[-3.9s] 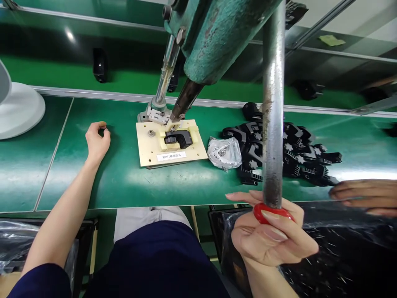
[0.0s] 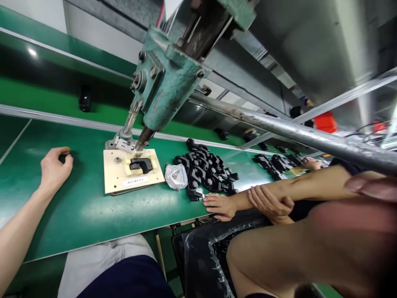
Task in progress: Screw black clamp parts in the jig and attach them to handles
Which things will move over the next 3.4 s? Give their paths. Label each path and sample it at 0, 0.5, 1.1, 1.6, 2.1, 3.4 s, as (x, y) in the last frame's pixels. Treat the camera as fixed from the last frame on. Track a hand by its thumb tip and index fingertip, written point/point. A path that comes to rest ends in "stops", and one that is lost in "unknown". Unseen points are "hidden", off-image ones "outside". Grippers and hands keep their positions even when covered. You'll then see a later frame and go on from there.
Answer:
black rounded clamp part: (141, 165) (141, 165) (141, 165) (145, 158) (156, 171) (155, 204)
left hand: (70, 155)/(71, 152) (68, 154)/(70, 149) (66, 153)/(68, 146) (75, 161)/(78, 153) (132, 182)/(135, 176) (152, 198)/(150, 191)

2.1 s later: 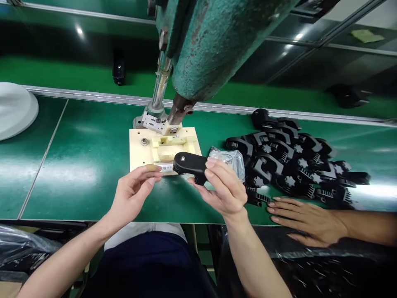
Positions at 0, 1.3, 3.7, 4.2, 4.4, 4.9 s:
black rounded clamp part: (192, 166) (185, 208) (217, 202) (206, 200) (206, 200) (211, 203)
black hollow handle housing: (118, 66) (118, 66) hidden hidden hidden (70, 156)
left hand: (155, 177)/(161, 170) (181, 205)/(181, 193) unknown
right hand: (189, 174)/(199, 170) (180, 219)/(200, 202) (212, 205)/(225, 193) (201, 208)/(219, 195) (202, 207)/(220, 195) (208, 210)/(223, 197)

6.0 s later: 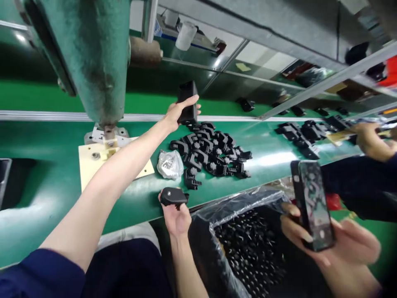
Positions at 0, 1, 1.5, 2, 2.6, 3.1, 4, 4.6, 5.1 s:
black rounded clamp part: (174, 196) (144, 213) (148, 202) (125, 217) (128, 209) (119, 218) (125, 208) (128, 205) (129, 203)
black hollow handle housing: (188, 103) (85, 237) (92, 224) (90, 220) (90, 218) (92, 224) (99, 223) (102, 219) (102, 217)
left hand: (196, 95)/(196, 102) (81, 245)/(86, 218) (91, 229)/(92, 210) (100, 224)/(97, 219) (100, 217)/(99, 207) (102, 224)/(101, 215) (101, 208)/(109, 207) (114, 215)/(109, 209) (115, 223)/(111, 212)
right hand: (182, 200)/(169, 187) (139, 222)/(137, 204) (136, 208)/(146, 191) (111, 233)/(116, 225) (121, 222)/(124, 218) (116, 226)/(121, 228) (128, 213)/(127, 206) (132, 209)/(131, 205) (129, 209)/(131, 205)

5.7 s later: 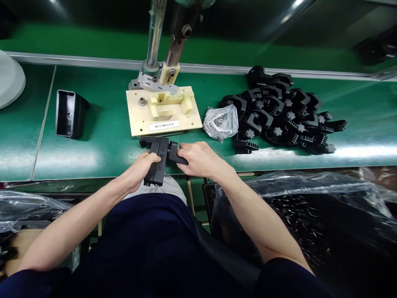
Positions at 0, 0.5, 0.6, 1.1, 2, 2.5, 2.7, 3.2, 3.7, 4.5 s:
black rounded clamp part: (178, 154) (177, 155) (178, 155) (178, 156) (179, 156) (176, 161) (171, 164) (175, 170) (181, 166) (196, 142)
black hollow handle housing: (157, 160) (157, 161) (156, 161) (157, 162) (158, 163) (156, 167) (154, 171) (155, 170) (157, 173) (174, 159)
left hand: (159, 157)/(160, 157) (160, 158)/(161, 158) (160, 158)/(161, 159) (160, 159)/(161, 160) (162, 159)/(161, 162) (165, 156)/(164, 164) (163, 159)/(162, 169) (160, 169)/(161, 161) (160, 164)/(163, 170) (160, 155)/(161, 155)
right hand: (179, 160)/(178, 158) (179, 161)/(179, 159) (178, 161)/(178, 160) (178, 162)/(179, 160) (180, 162)/(180, 161) (175, 167)/(177, 164) (180, 167)/(179, 166) (174, 178)/(180, 176) (167, 169)/(173, 168) (177, 177)/(178, 161)

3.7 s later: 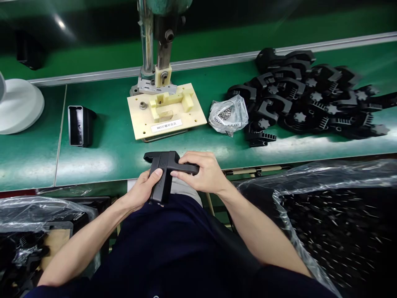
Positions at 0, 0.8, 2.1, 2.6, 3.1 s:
black rounded clamp part: (184, 166) (199, 140) (215, 143) (220, 144) (220, 144)
black hollow handle housing: (162, 175) (178, 160) (198, 155) (201, 155) (201, 155)
left hand: (163, 165)/(169, 171) (162, 157)/(165, 157) (157, 172)/(162, 165) stops
right hand: (171, 170)/(177, 169) (182, 177)/(183, 161) (203, 173)/(200, 167) (215, 162)/(213, 169) (215, 171)/(216, 175)

